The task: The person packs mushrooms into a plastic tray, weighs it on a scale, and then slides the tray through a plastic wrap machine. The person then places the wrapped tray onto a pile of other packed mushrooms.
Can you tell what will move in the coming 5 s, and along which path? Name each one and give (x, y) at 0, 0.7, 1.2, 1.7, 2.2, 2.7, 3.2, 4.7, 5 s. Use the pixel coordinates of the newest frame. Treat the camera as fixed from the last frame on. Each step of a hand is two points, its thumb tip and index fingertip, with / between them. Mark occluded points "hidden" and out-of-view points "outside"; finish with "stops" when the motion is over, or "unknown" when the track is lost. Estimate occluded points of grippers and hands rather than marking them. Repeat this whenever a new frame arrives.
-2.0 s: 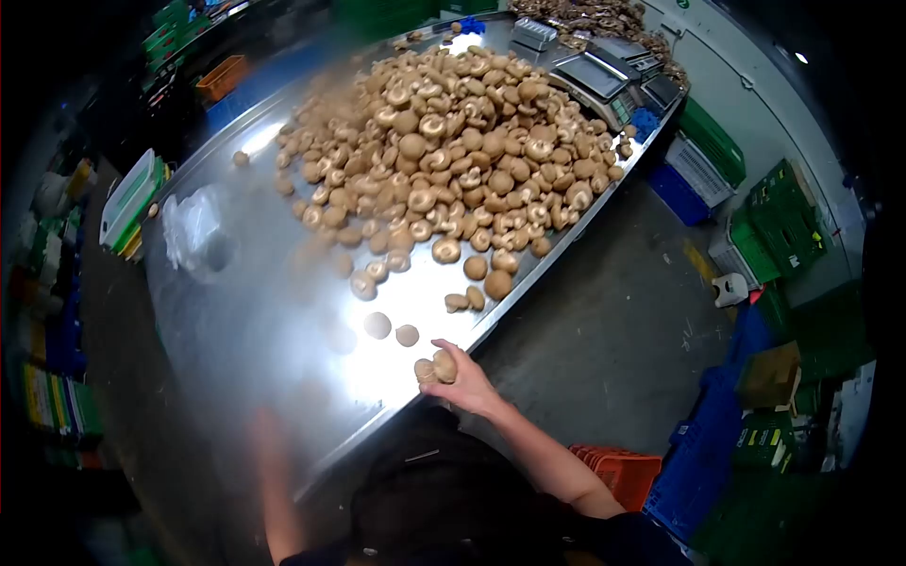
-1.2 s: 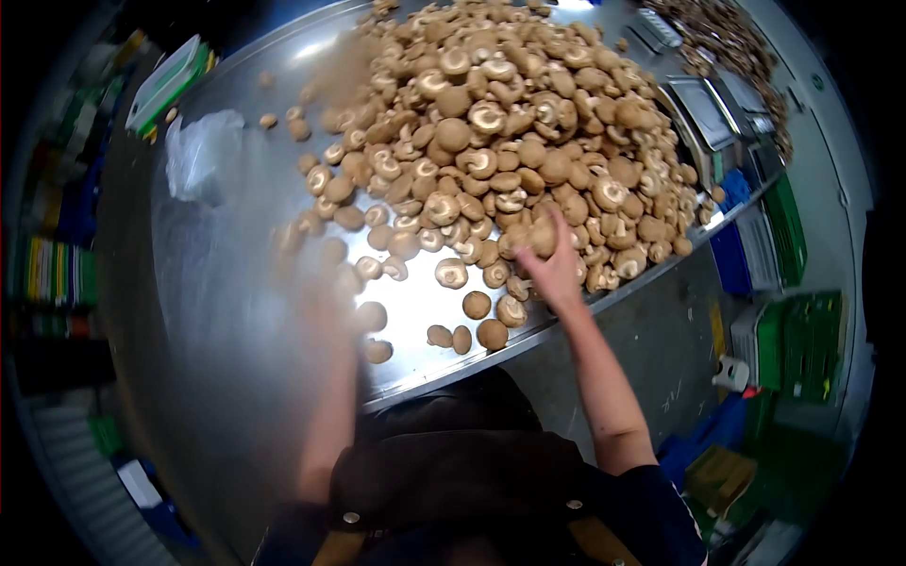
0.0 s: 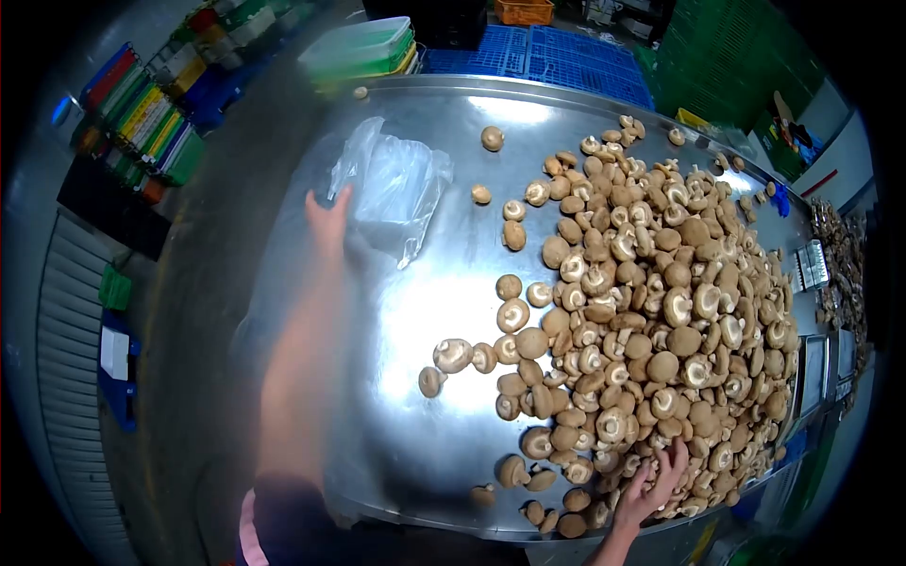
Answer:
clear plastic bag: (389, 187) (311, 332) (310, 347) (310, 347) (310, 347) (310, 347) (310, 347) (301, 360) (294, 387)
stack of clear plastic trays: (394, 194) (315, 333) (306, 355) (306, 355) (306, 355) (306, 355) (306, 355) (306, 367) (297, 392)
large heap of brown mushrooms: (651, 325) (651, 325) (651, 325) (651, 325) (661, 339) (670, 356) (672, 347) (657, 351) (672, 342)
left hand: (350, 191)/(316, 193) (251, 327)/(262, 325) (365, 265)/(343, 247) (375, 180)/(359, 165) (566, 258)/(564, 230) (706, 391)/(727, 341) (737, 404)/(760, 367) (266, 366)/(268, 356) (245, 379)/(259, 393)
right hand: (653, 465)/(661, 451) (540, 479)/(541, 466) (467, 469)/(463, 455) (498, 457)/(495, 444) (629, 447)/(638, 433) (697, 414)/(727, 406) (756, 420)/(768, 413) (537, 488)/(532, 469) (455, 500)/(454, 484)

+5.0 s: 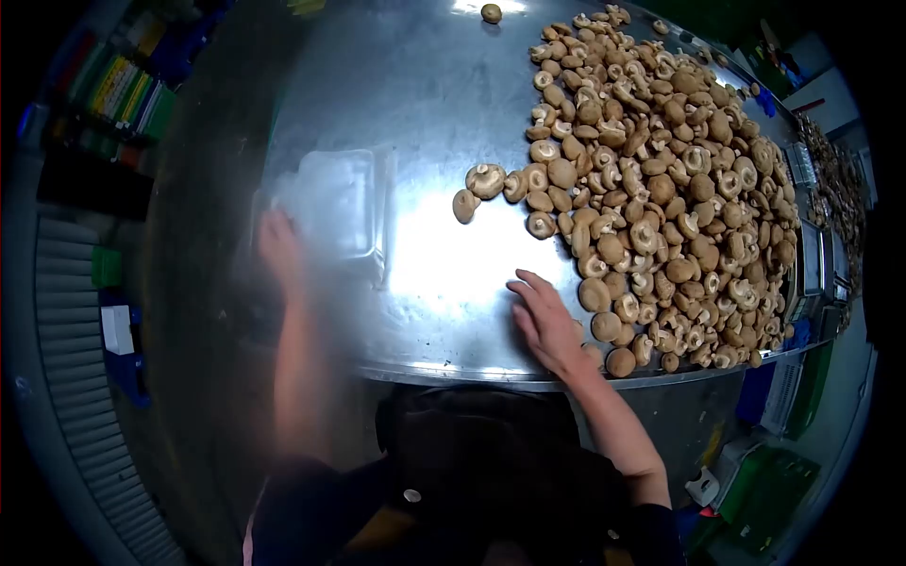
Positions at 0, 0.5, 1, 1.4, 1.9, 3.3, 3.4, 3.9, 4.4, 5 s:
clear plastic bag: (328, 216) (536, 323) (660, 406) (720, 450) (762, 449) (813, 430) (806, 430) (766, 449) (737, 409) hidden
stack of clear plastic trays: (334, 215) (538, 333) (664, 417) (723, 457) (767, 451) (809, 416) (808, 415) (799, 414) (802, 399) (797, 393)
left hand: (277, 207)/(291, 224) (480, 360)/(468, 336) (718, 385)/(716, 357) (763, 434)/(760, 430) (783, 433)/(777, 437) (817, 401)/(817, 398) (815, 400)/(815, 397) (801, 379)/(807, 396) (793, 371)/(804, 385) (785, 367)/(795, 379)
right hand: (518, 311)/(515, 288) (565, 315)/(531, 302) (678, 418)/(663, 403) (740, 468)/(744, 453) (784, 452)/(783, 447) (818, 465)/(815, 458) (812, 454)/(808, 446) (778, 455)/(776, 455) (755, 418)/(753, 418) (763, 331)/(753, 330)

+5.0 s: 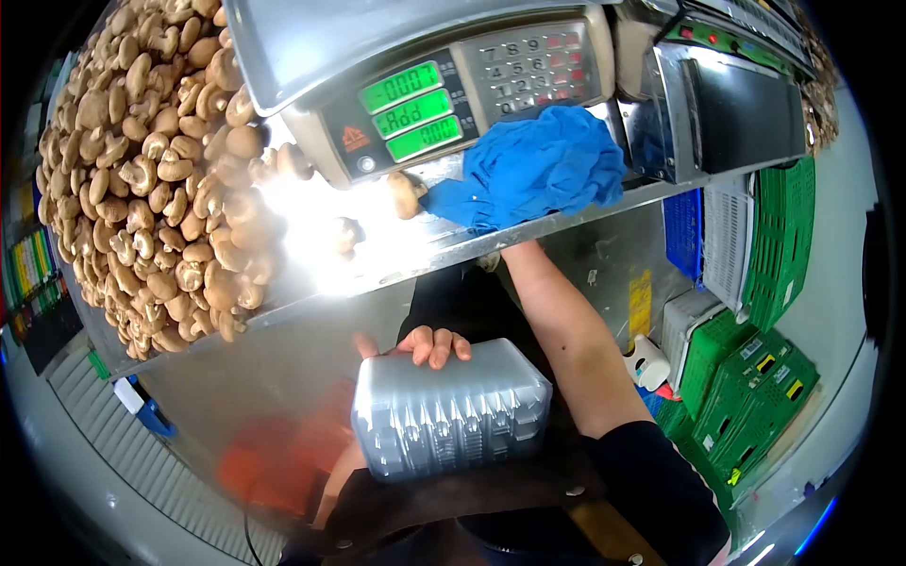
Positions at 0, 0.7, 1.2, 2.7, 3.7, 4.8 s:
stack of clear plastic trays: (450, 410) (469, 435) (384, 385) outside outside outside
left hand: (355, 332)/(415, 371) (383, 368)/(450, 407) (222, 318)/(282, 340) unknown
right hand: (502, 168)/(488, 170) (556, 338)/(501, 325) (523, 476)/(478, 293) unknown

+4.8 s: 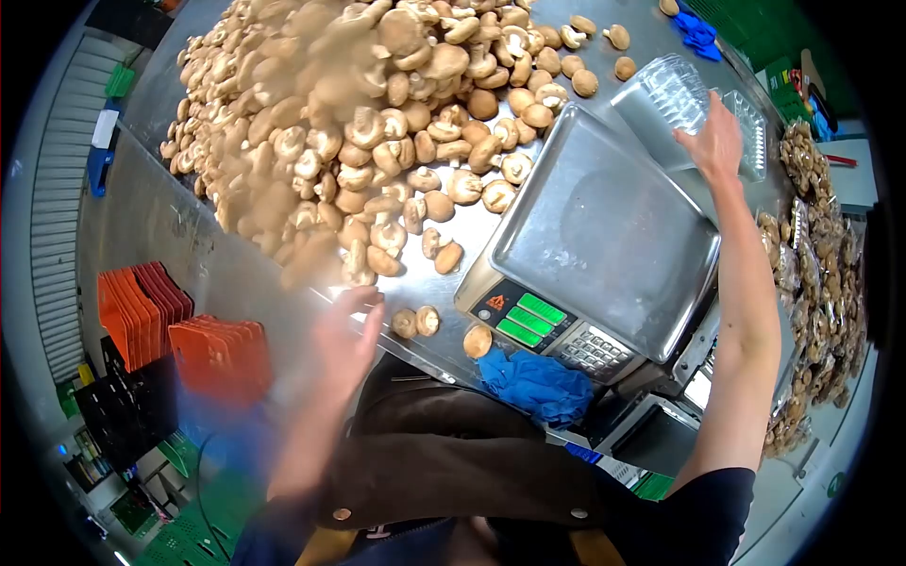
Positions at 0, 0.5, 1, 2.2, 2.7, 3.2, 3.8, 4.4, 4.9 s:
clear plastic tray: hidden (724, 77) (677, 89) (374, 277) (403, 332) (388, 314) (374, 296) (381, 229) (371, 239)
portion of brown mushrooms: hidden hidden hidden hidden hidden hidden (360, 245) (379, 214) (368, 234)
left hand: (375, 308)/(371, 293) (436, 298)/(437, 275) (434, 297)/(436, 274) (339, 277)/(340, 288) (353, 344)/(375, 356) (297, 263)/(289, 262) (335, 306)/(346, 314) (348, 235)/(357, 226) (335, 258)/(347, 248)
right hand: (681, 127)/(712, 91) (714, 121)/(762, 90) (676, 135)/(701, 89) (421, 210)/(440, 167) (461, 332)/(464, 298) (444, 309)/(447, 283) (433, 288)/(434, 269) (439, 183)/(437, 172) (451, 230)/(453, 209)

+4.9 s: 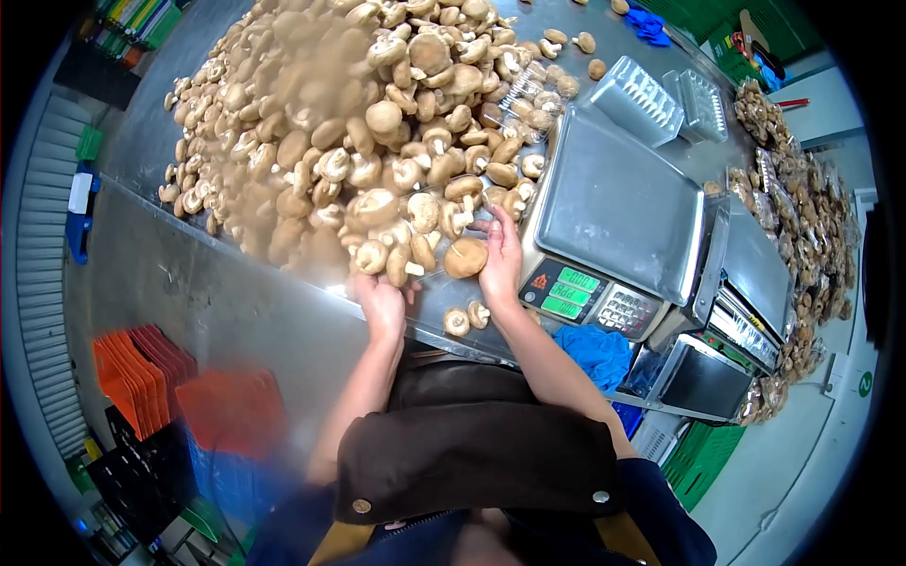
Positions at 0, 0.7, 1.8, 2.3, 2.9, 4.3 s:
clear plastic tray: (425, 241) (605, 216) (617, 221) stops
portion of brown mushrooms: (422, 236) (614, 214) (649, 226) (659, 227) (659, 230) (636, 221)
small brown mushroom: (526, 323) (526, 323) (526, 323) (526, 323) (546, 333) hidden
left hand: (389, 265)/(400, 254) (569, 219)/(578, 209) (581, 229)/(607, 195) (624, 233)/(642, 198) (627, 250)/(638, 197) (637, 233)/(628, 190)
right hand: (494, 223)/(490, 206) (662, 236)/(658, 225) (669, 260)/(685, 240) (680, 259)/(685, 245) (552, 351)/(558, 330) (648, 213)/(660, 200)

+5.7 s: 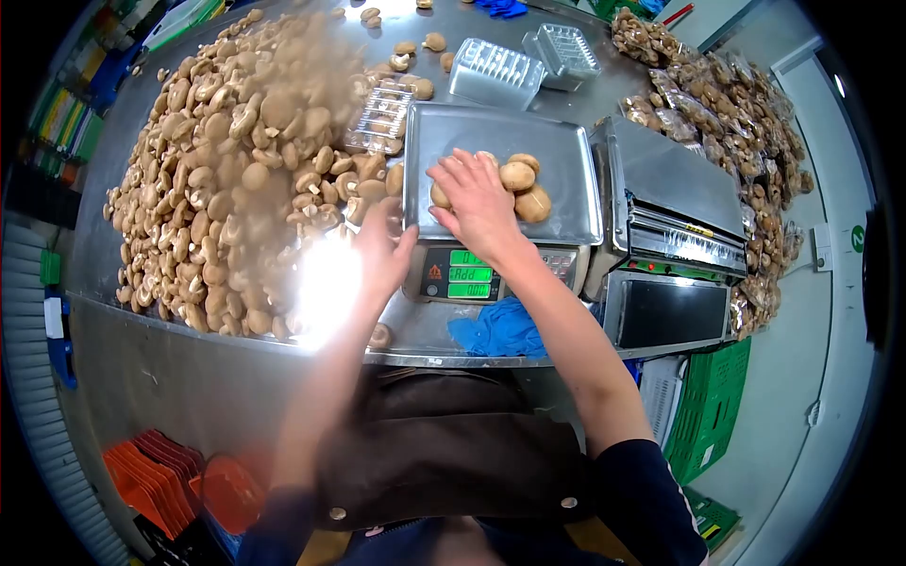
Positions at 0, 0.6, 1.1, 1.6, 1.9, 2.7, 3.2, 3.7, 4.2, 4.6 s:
clear plastic tray: (490, 191) (490, 191) (619, 178) (712, 196) (718, 199) (718, 199) (742, 264) (678, 316) (608, 385) (636, 428)
portion of brown mushrooms: (493, 188) (491, 190) (621, 176) (712, 196) (718, 198) (718, 198) (744, 263) (679, 315) (609, 383) (639, 428)
sheet of plastic wrap: hidden hidden hidden (669, 251) (669, 251) (673, 162) (690, 272) (636, 328) (568, 394) (587, 445)
left hand: (412, 229)/(399, 201) (429, 199)/(418, 179) (567, 173)/(540, 149) (703, 190)/(684, 176) (676, 217)/(690, 197) (687, 130)/(674, 112) (735, 227)/(729, 236) (645, 289)/(637, 302) (590, 361)/(582, 372) (705, 383)/(697, 364)
right hand: (440, 212)/(435, 171) (534, 174)/(549, 170) (659, 173)/(660, 162) (733, 194)/(728, 188) (753, 242)/(755, 224) (755, 168)/(753, 156) (766, 252)/(761, 262) (718, 297)/(715, 316) (623, 364)/(620, 370) (642, 397)/(627, 392)

